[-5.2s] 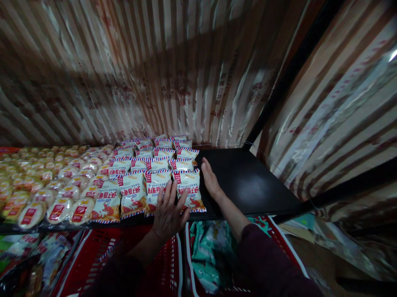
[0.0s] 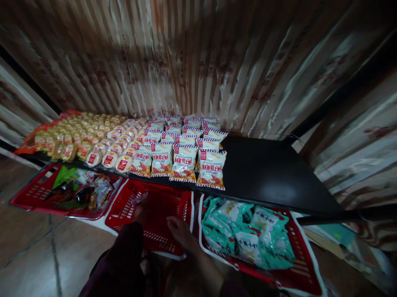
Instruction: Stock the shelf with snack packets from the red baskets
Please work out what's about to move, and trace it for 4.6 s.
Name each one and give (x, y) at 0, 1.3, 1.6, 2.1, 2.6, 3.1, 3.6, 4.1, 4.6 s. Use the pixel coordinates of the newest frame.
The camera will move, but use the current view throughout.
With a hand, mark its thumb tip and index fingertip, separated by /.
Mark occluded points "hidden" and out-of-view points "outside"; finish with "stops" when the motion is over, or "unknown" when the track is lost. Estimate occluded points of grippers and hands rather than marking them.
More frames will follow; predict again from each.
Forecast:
white snack packet with striped edges: hidden (171, 215) (169, 217) (168, 214) (165, 209) (165, 205) (165, 201) (157, 198) (160, 197)
right hand: (169, 221)/(165, 220) (175, 199)/(174, 202) (173, 200)/(174, 204) (175, 198)/(171, 200) (170, 212)/(168, 206) (167, 210)/(170, 200) (167, 213)/(172, 196) (161, 223)/(166, 200) (169, 211)/(170, 193)

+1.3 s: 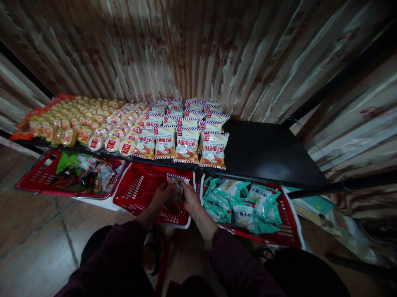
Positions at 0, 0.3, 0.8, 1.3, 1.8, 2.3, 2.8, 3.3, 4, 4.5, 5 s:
white snack packet with striped edges: (176, 193) (175, 195) (173, 192) (171, 188) (172, 182) (172, 179) (165, 176) (166, 176) (163, 175) (165, 171) (165, 164)
right hand: (179, 179)/(178, 182) (178, 179)/(178, 184) (180, 178)/(176, 180) (176, 189)/(174, 185) (174, 187)/(175, 179) (174, 190)/(178, 175) (170, 197)/(174, 177) (176, 187)/(177, 171) (168, 188)/(173, 172) (159, 187)/(169, 170) (163, 175)/(171, 161)

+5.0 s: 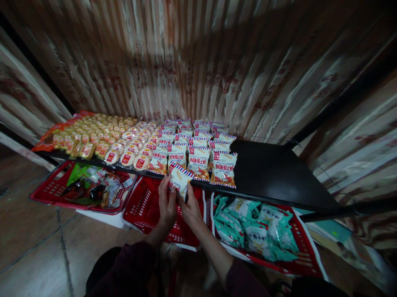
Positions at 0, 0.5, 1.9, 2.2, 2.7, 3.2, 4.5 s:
white snack packet with striped edges: (179, 181) (176, 168) (163, 163) (163, 163) (166, 164) (175, 163) (179, 157)
left hand: (172, 190)/(170, 177) (174, 178)/(169, 166) (163, 172)/(157, 162) (162, 173)/(156, 162) (165, 173)/(160, 162) (174, 172)/(169, 162) (179, 166)/(173, 155)
right hand: (178, 192)/(183, 178) (178, 178)/(180, 168) (167, 175)/(166, 168) (165, 175)/(164, 167) (169, 175)/(167, 168) (180, 175)/(183, 165) (183, 177)/(184, 164)

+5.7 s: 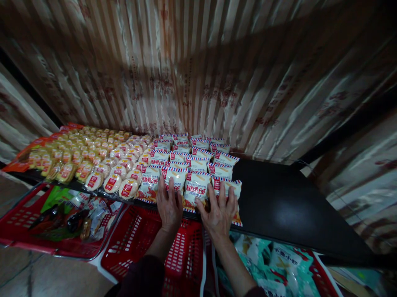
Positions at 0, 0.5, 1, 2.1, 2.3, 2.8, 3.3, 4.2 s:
left hand: (177, 192)/(172, 177) (178, 189)/(173, 174) (176, 187)/(172, 173) (177, 189)/(171, 174) (178, 191)/(171, 175) (174, 192)/(170, 179) (198, 220)/(206, 209) (212, 231)/(223, 222)
right hand: (199, 199)/(209, 185) (199, 197)/(207, 185) (197, 195)/(205, 183) (197, 198)/(207, 184) (199, 199)/(208, 186) (201, 203)/(208, 190) (205, 223)/(205, 208) (221, 249)/(217, 231)

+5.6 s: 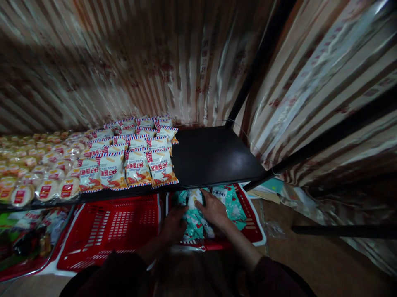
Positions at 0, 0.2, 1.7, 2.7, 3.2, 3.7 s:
teal and white snack packets: (195, 208) (194, 206) hidden (195, 206) (199, 216) (201, 211)
left hand: (182, 223)/(189, 208) (185, 219)/(185, 200) (185, 237)/(185, 229) (188, 240)/(186, 232) (190, 239)/(190, 231) (187, 238)/(191, 229)

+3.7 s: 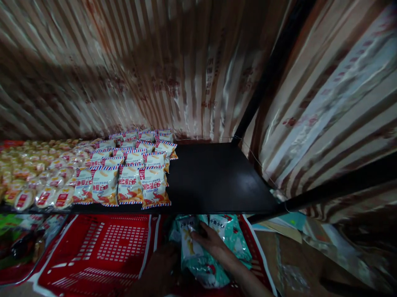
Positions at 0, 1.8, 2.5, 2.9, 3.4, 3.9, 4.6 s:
right hand: (191, 232)/(191, 227) (192, 238)/(194, 225) (202, 243)/(201, 236) (200, 243)/(202, 235) (201, 238)/(201, 235) (199, 227)/(197, 230) (200, 242)/(196, 229)

